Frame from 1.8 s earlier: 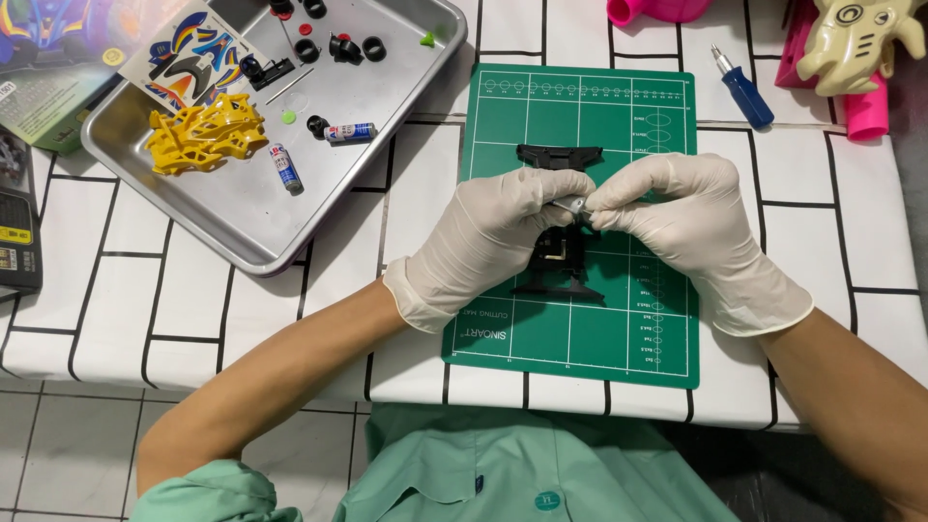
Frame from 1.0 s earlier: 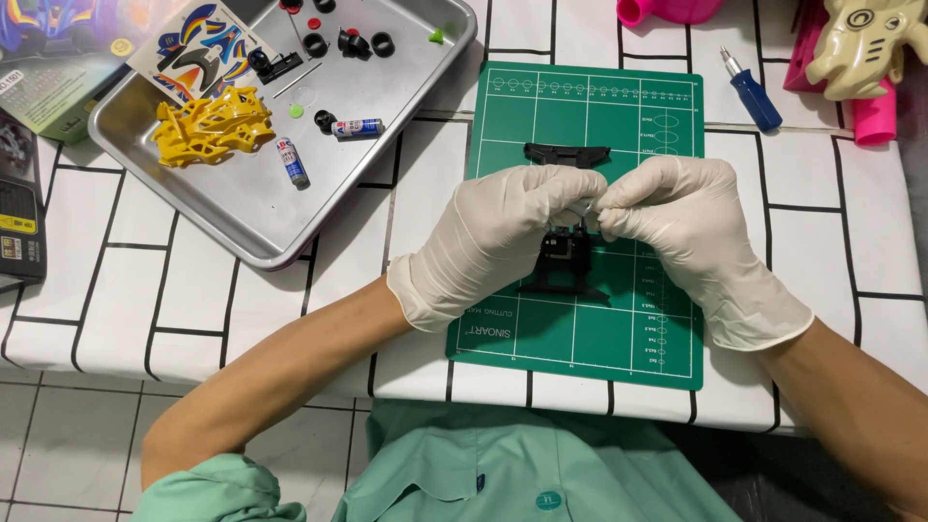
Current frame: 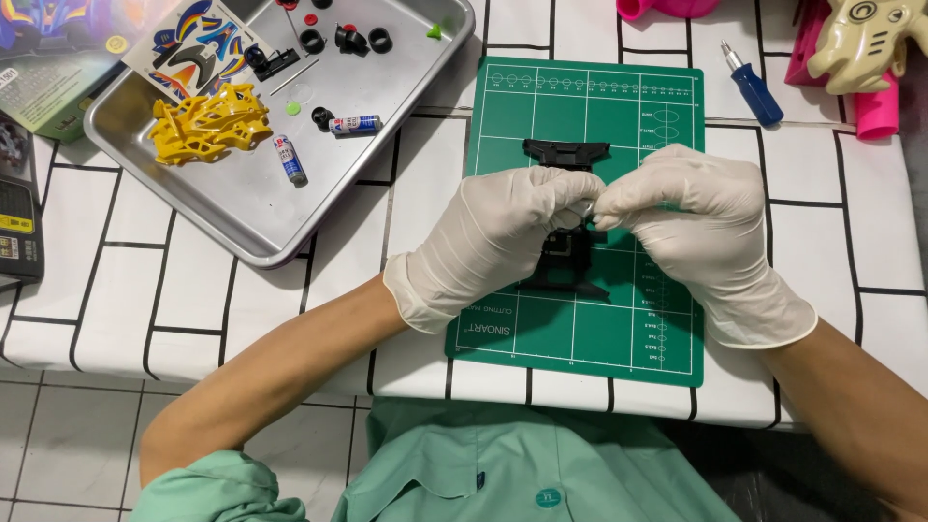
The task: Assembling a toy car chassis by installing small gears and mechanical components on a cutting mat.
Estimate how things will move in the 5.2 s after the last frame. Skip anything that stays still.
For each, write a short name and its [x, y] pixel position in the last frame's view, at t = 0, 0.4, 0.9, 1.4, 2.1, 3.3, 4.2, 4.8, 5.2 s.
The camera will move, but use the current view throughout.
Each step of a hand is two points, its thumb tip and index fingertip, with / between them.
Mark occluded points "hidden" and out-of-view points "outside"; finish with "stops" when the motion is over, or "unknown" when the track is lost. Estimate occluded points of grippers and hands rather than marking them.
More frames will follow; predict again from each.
left hand: [537, 214]/[601, 213] [539, 215]/[606, 215] [553, 197]/[600, 184] [576, 215]/[602, 190] [551, 197]/[598, 179] [550, 193]/[597, 205] [564, 210]/[603, 199] [605, 233]/[630, 185] [580, 216]/[605, 179]
right hand: [589, 203]/[604, 213] [613, 183]/[594, 203] [590, 206]/[608, 200] [596, 224]/[606, 229] [592, 213]/[602, 208] [587, 217]/[589, 221] [593, 210]/[596, 203] [589, 203]/[594, 230] [595, 200]/[595, 231]

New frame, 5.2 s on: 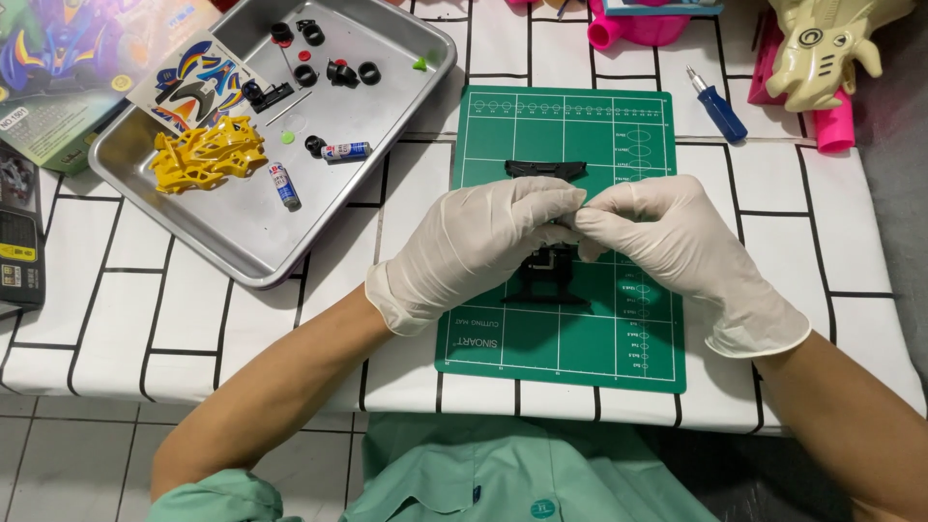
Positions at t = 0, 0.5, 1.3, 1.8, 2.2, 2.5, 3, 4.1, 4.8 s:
small silver motor with blue end cap: [567, 220] [570, 220] [575, 221] hidden hidden hidden [554, 239] [545, 263] [546, 265]
left hand: [555, 230]/[576, 195] [553, 237]/[578, 202] [557, 239]/[589, 210] [552, 245]/[582, 217] [550, 244]/[583, 219] [552, 236]/[579, 215] [544, 230]/[551, 211] [524, 249]/[540, 242] [539, 251]/[539, 241]
right hand: [571, 215]/[572, 244] [569, 215]/[573, 242] [575, 207]/[569, 242] [562, 224]/[554, 214] [566, 244]/[560, 221] [567, 242]/[562, 214] [554, 254]/[552, 221] [546, 261]/[541, 255] [546, 264]/[548, 268]

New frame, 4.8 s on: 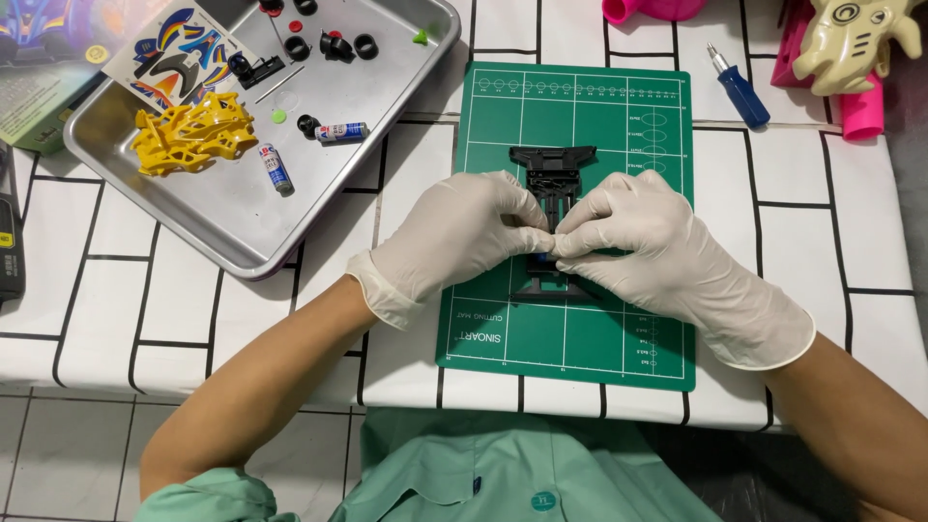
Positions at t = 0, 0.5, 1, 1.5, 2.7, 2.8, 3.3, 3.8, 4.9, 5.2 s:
left hand: [545, 242]/[545, 231] [543, 243]/[541, 233] [540, 242]/[542, 232] [538, 246]/[540, 239] [533, 244]/[531, 239] [531, 246]/[532, 242] [525, 259]/[541, 238] [533, 264]/[534, 243] stops
right hand: [553, 256]/[554, 260] [555, 261]/[547, 236] [551, 259]/[544, 235] [550, 261]/[543, 239] [547, 255]/[544, 251] [545, 255]/[542, 251] [545, 257]/[537, 247] [546, 262]/[547, 252] [542, 244]/[543, 243] [543, 245]/[542, 242]

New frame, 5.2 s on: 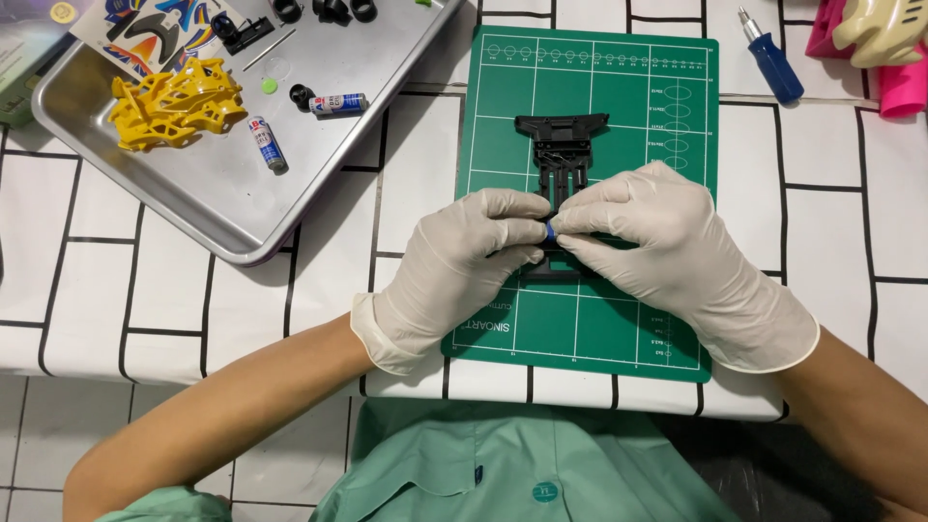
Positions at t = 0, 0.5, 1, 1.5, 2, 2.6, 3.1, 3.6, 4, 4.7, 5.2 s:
black toy car chassis: [560, 194] [560, 194] [560, 194] [560, 194] [560, 194] [567, 197] [574, 197] [589, 162] [593, 140] [583, 142] [572, 136]
small silver motor with blue end cap: [558, 231] [557, 231] [556, 232] [560, 236] [564, 231] [565, 230] [581, 229] [587, 209] [580, 187] [565, 190] [557, 189]
left hand: [543, 250]/[546, 230] [545, 243]/[562, 238] [547, 234]/[552, 202] [548, 238]/[542, 228] [563, 236]/[558, 173] [563, 236]/[555, 186] [586, 240]/[524, 108] [588, 198]/[517, 108] [593, 193]/[594, 176] [582, 195]/[580, 173] [547, 125]/[552, 160]
right hand: [559, 230]/[558, 227] [556, 230]/[559, 228] [558, 228]/[555, 218] [562, 232]/[558, 226] [571, 230]/[564, 223] [588, 212]/[580, 194] [617, 208]/[605, 188] [624, 189]/[631, 156] [625, 177]/[637, 147] [609, 175]/[624, 153] [601, 177]/[603, 152]

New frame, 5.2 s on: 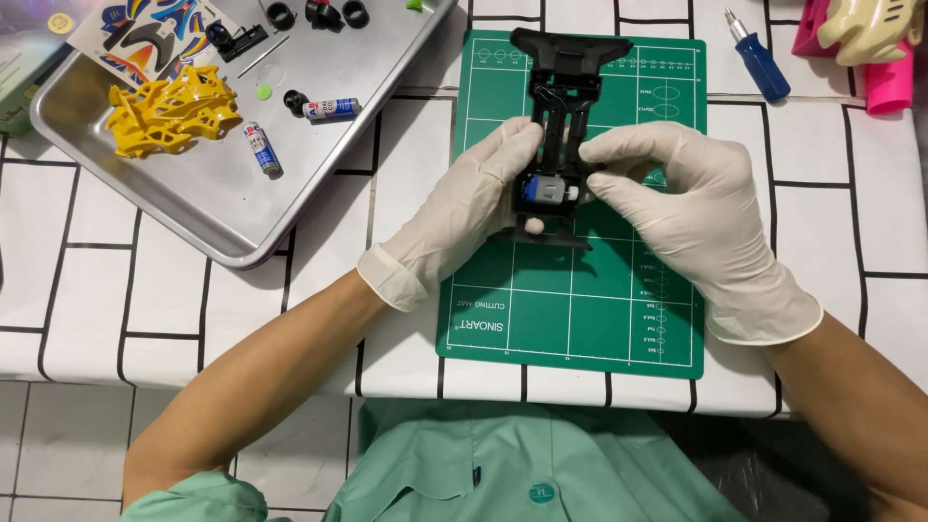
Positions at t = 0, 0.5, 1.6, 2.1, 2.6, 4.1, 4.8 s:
black toy car chassis: [560, 136] [558, 142] [560, 146] [562, 147] [568, 153] [584, 157] [586, 156]
small silver motor with blue end cap: [547, 188] [539, 193] [539, 202] [546, 200] [565, 200] [596, 195] [618, 225]
left hand: [536, 125]/[542, 160] [534, 121]/[599, 130] [536, 126]/[540, 173] [543, 132]/[550, 173] [556, 142]/[570, 176] [558, 154]/[598, 153] [561, 155]/[605, 161]
right hand: [590, 176]/[592, 151] [583, 180]/[602, 159] [551, 200]/[566, 192] [562, 202]/[570, 189] [560, 204]/[564, 173] [597, 182]/[594, 167] [631, 215]/[577, 206]

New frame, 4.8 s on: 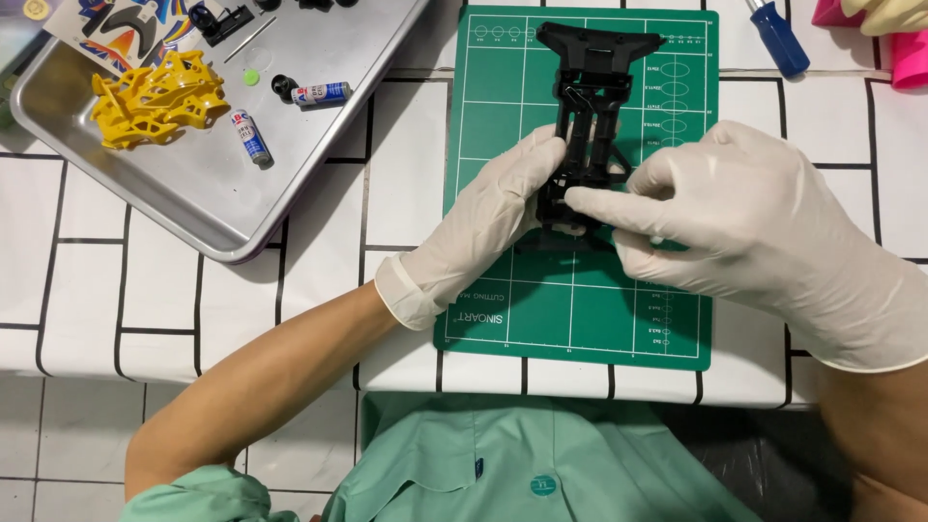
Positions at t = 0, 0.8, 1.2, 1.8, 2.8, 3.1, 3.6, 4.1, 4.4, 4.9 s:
black toy car chassis: [586, 139] [594, 141] [605, 141] [604, 144] [600, 147] [603, 146] [600, 141] [597, 142] [599, 147] [595, 150]
small silver motor with blue end cap: [621, 213] [646, 246] [647, 243] [649, 240] [648, 235] [646, 248] [654, 257] [645, 249] [646, 249] [664, 236]
left hand: [559, 139]/[607, 144] [562, 150]/[609, 139] [566, 156]/[608, 140] [570, 162]/[610, 157] [572, 155]/[611, 161] [570, 154]/[607, 149] [567, 155]/[608, 148] [569, 151]/[606, 148] [574, 166]/[597, 143] [576, 176]/[593, 134]
right hand: [635, 202]/[577, 193] [642, 223]/[577, 194] [630, 226]/[584, 183] [649, 226]/[595, 180] [648, 223]/[579, 168] [644, 235]/[578, 193] [661, 243]/[582, 209] [642, 246]/[573, 190] [644, 247]/[574, 193] [673, 227]/[613, 188]

